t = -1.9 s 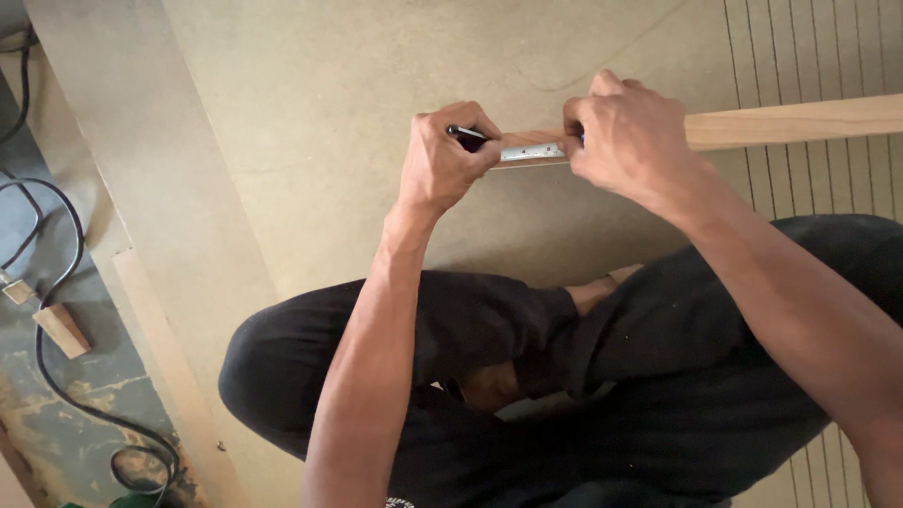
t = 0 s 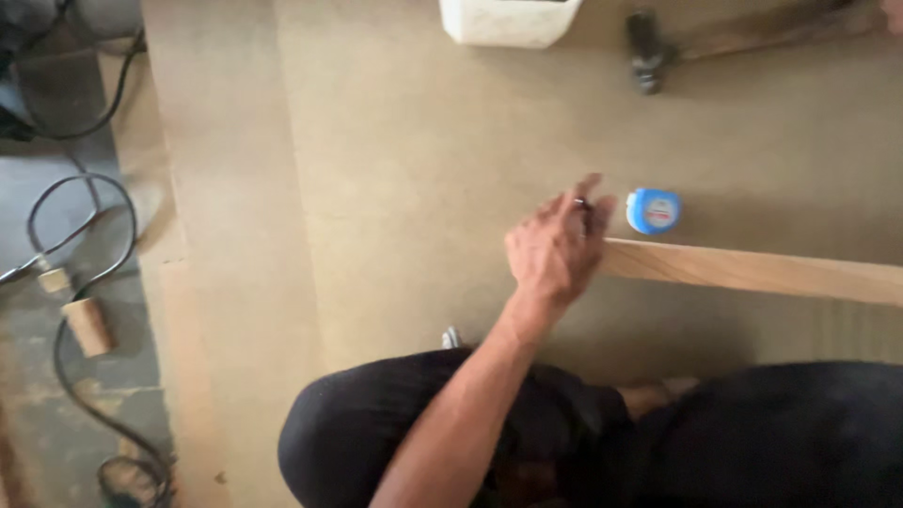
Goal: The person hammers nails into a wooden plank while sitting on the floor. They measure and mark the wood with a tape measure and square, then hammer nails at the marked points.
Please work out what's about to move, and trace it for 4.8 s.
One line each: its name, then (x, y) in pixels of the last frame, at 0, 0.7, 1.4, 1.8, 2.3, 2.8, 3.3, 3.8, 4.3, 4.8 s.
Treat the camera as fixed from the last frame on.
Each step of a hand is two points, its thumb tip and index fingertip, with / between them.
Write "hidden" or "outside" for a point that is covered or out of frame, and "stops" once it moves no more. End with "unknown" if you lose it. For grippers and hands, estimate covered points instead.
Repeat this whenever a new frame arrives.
black and silver pen: (583, 212) (594, 263) (582, 274) (585, 273) (585, 275) (583, 274) (575, 273) (580, 244) (590, 275) (578, 266)
left hand: (610, 199)/(596, 173) (613, 276)/(609, 288) (609, 270)/(611, 291) (615, 274)/(612, 296) (618, 275)/(613, 297) (614, 276)/(608, 293) (596, 273)/(571, 287) (608, 243)/(596, 251) (614, 277)/(609, 254) (601, 272)/(591, 254)
right hand: (817, 6)/(833, 7) (733, 335)/(747, 328) (626, 317)/(620, 259) (633, 318)/(621, 260) (636, 320)/(621, 260) (633, 324)/(622, 267) (629, 319)/(622, 272) stops

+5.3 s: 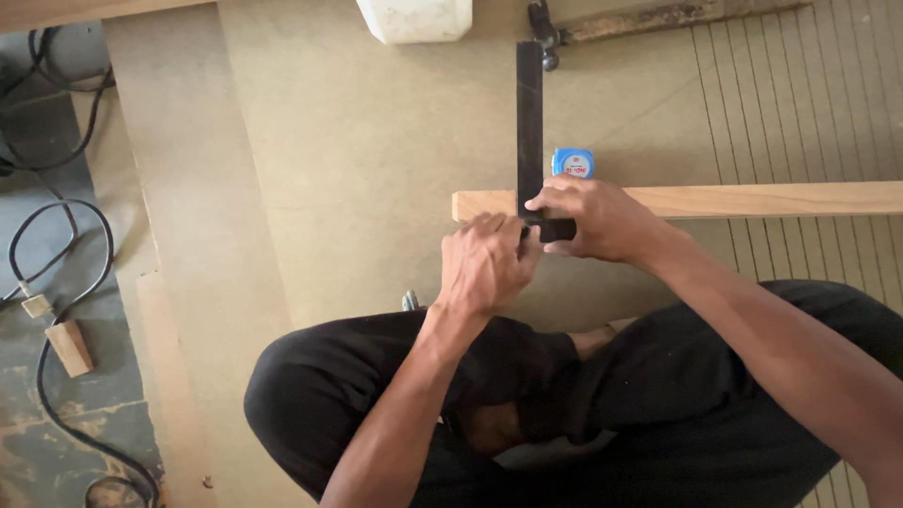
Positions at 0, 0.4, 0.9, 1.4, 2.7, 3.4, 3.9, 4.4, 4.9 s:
black and silver pen: (523, 236) (477, 177) (468, 157) (466, 161) (431, 143) (454, 166) stops
black try square: (529, 158) (533, 149) (537, 148) (596, 125) (655, 98) stops
ball-peen hammer with wooden handle: (656, 18) (656, 18) (656, 18) (656, 18) (656, 18) (656, 18) outside (784, 226) (692, 381)
left hand: (535, 230)/(518, 241) (489, 173)/(490, 153) (476, 160)/(477, 140) (483, 154)/(485, 139) (437, 143)/(425, 153) (403, 15)/outside outside (471, 69)/(474, 62) (498, 179)/(495, 156)
right hand: (545, 250)/(532, 204) (545, 249)/(544, 202) (534, 248)/(544, 181) (588, 202)/(593, 114) (582, 161)/(582, 125) (604, 68)/(591, 31) (653, 3)/outside (619, 305)/(620, 290) (566, 408)/(546, 392)

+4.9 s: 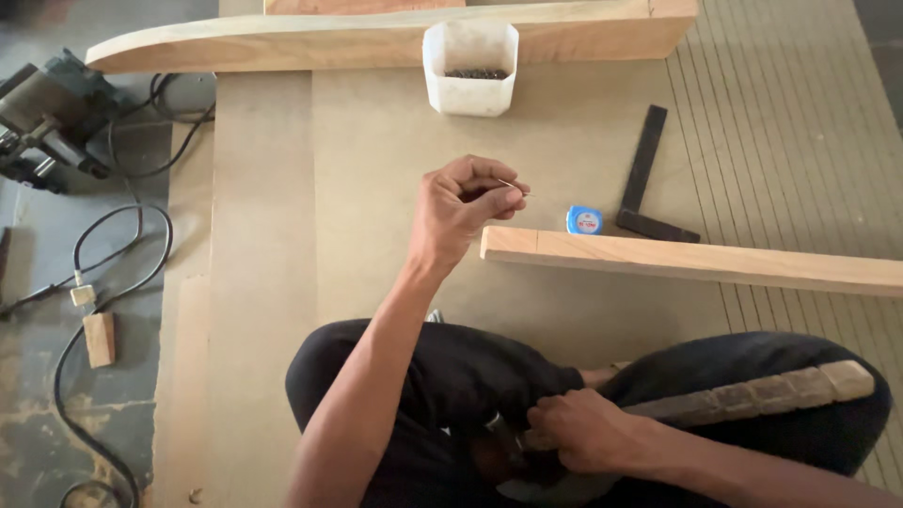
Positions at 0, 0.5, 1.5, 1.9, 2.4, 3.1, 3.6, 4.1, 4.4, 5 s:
ball-peen hammer with wooden handle: (677, 411) (602, 371) (589, 371) stops
small metal nail: (511, 185) (520, 196) (540, 251) (593, 251) (545, 263) (547, 253) (542, 251) (547, 251) (549, 251) (621, 209)
left hand: (511, 192)/(509, 178) (524, 202)/(517, 187) (538, 260)/(542, 234) (529, 255)/(542, 258) (539, 251)/(541, 237) (539, 254)/(545, 243) (534, 256)/(535, 243) (536, 262)/(543, 249) (533, 252)/(542, 245) (576, 299)/(595, 280)
right hand: (558, 450)/(539, 435) (532, 360)/(533, 354) (555, 280)/(545, 269) (586, 269)/(584, 246) (568, 275)/(554, 262) (565, 265)/(548, 260) (578, 251)/(559, 246) (582, 263)/(558, 252) (560, 264)/(553, 260) (627, 208)/(625, 207)

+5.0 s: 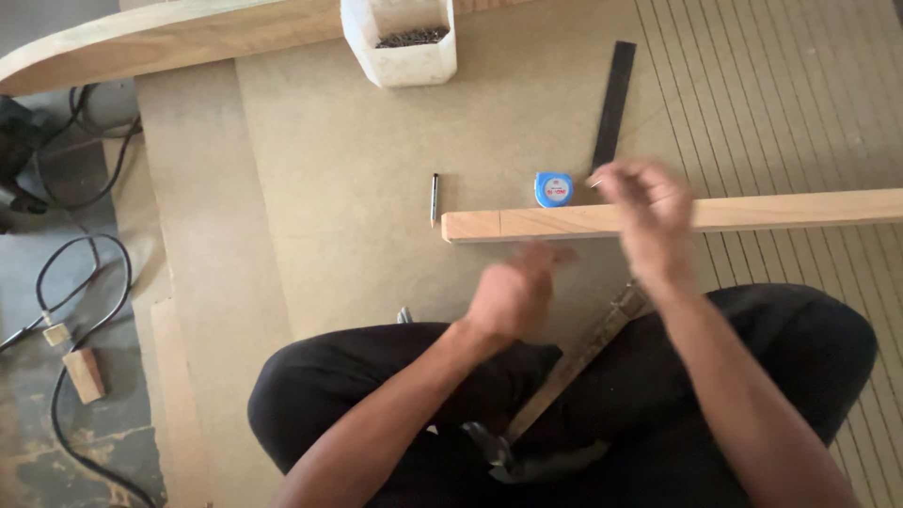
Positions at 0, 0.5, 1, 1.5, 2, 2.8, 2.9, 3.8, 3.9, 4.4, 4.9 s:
ball-peen hammer with wooden handle: (571, 367) (554, 335) (424, 311) (449, 290) (453, 327) (452, 331) (460, 331) (475, 336) (474, 340) (462, 325) (427, 343)
small metal nail: (593, 183) (544, 191) (503, 198) (500, 219) (499, 211) (498, 211) (498, 212) (473, 192) (471, 190) (458, 180) (458, 180)
left hand: (554, 284)/(573, 261) (548, 362)/(544, 350) (474, 359)/(461, 366) (494, 366)/(476, 338) (477, 378)/(454, 360) (473, 379)/(447, 353) (475, 385)/(447, 349) (485, 393)/(449, 335) (484, 393)/(448, 334) (476, 390)/(436, 331) (449, 383)/(410, 331)
right hand: (598, 183)/(597, 180) (803, 147)/(805, 147) (509, 203)/(508, 197) (500, 215)/(498, 213) (501, 214)/(500, 211) (498, 211)/(499, 210) (497, 213)/(499, 211) (507, 213)/(519, 197) (504, 214)/(517, 196) (509, 208)/(515, 171) (538, 190)/(546, 161)

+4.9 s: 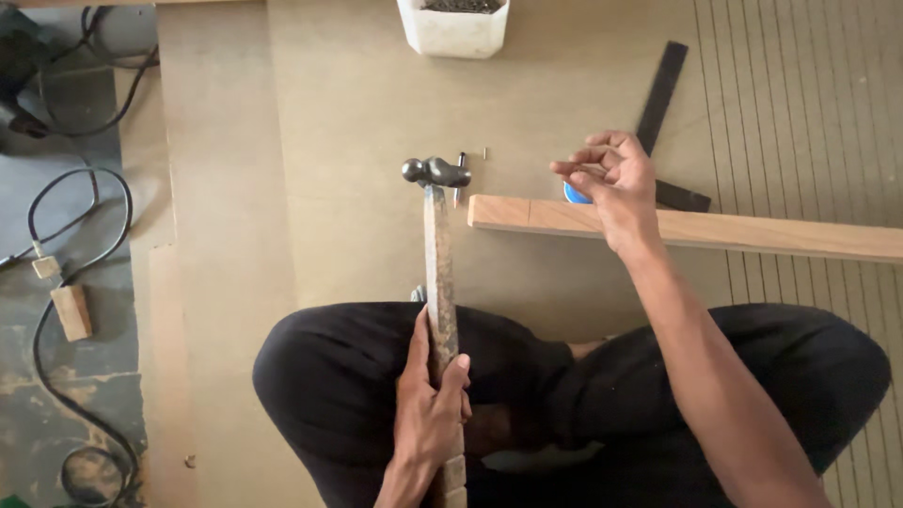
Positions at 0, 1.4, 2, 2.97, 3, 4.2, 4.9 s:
ball-peen hammer with wooden handle: (443, 317) (461, 319) (495, 321) (503, 327) (507, 319) (475, 325) (467, 319)
small metal nail: (485, 152) (485, 152) (485, 152) (485, 152) (485, 152) (485, 152) (545, 184)
small metal nail: (556, 165) (531, 199) (541, 198) (543, 200) (544, 193) hidden hidden
left hand: (464, 360)/(426, 303) (478, 363)/(440, 307) (499, 380)/(468, 321) (508, 395)/(474, 325) (509, 398)/(474, 331) (501, 374)/(468, 337) (495, 362)/(462, 324)
right hand: (574, 173)/(587, 144) (534, 198)/(536, 194) (543, 193)/(558, 177) (545, 196)/(558, 181) (546, 197)/(558, 182) (498, 158)/(490, 149) (551, 179)/(551, 174)

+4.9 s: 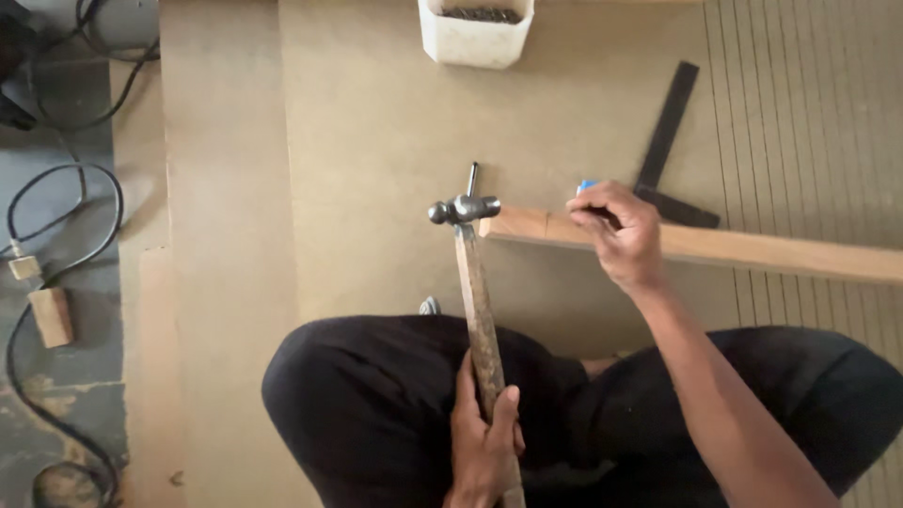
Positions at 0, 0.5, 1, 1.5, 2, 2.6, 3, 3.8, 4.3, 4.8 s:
black and silver pen: (471, 183) (471, 183) (471, 183) (471, 183) (471, 183) (471, 183) (471, 183) (471, 183) (471, 183) (465, 209)
ball-peen hammer with wooden handle: (483, 346) (487, 354) (487, 357) (510, 360) (521, 364) (512, 368) (539, 395) (426, 332) (382, 187) (362, 178)
small metal nail: (570, 212) (561, 232) (558, 234) (560, 241) (566, 238) (573, 233) hidden hidden hidden hidden
left hand: (513, 392)/(476, 350) (521, 396)/(482, 349) (523, 399)/(483, 349) (523, 437)/(489, 375) (530, 441)/(500, 382) (528, 451)/(500, 384) (557, 479)/(524, 430) (472, 377)/(454, 348) (399, 208)/(393, 201) (457, 245)/(463, 229)
right hand: (575, 207)/(575, 202) (570, 231)/(566, 227) (560, 236)/(562, 233) (560, 237)/(582, 226) (564, 238)/(583, 221) (579, 231)/(609, 210) (584, 229)/(611, 209) (552, 244)/(556, 218) (556, 246)/(559, 228) (643, 229)/(653, 199)

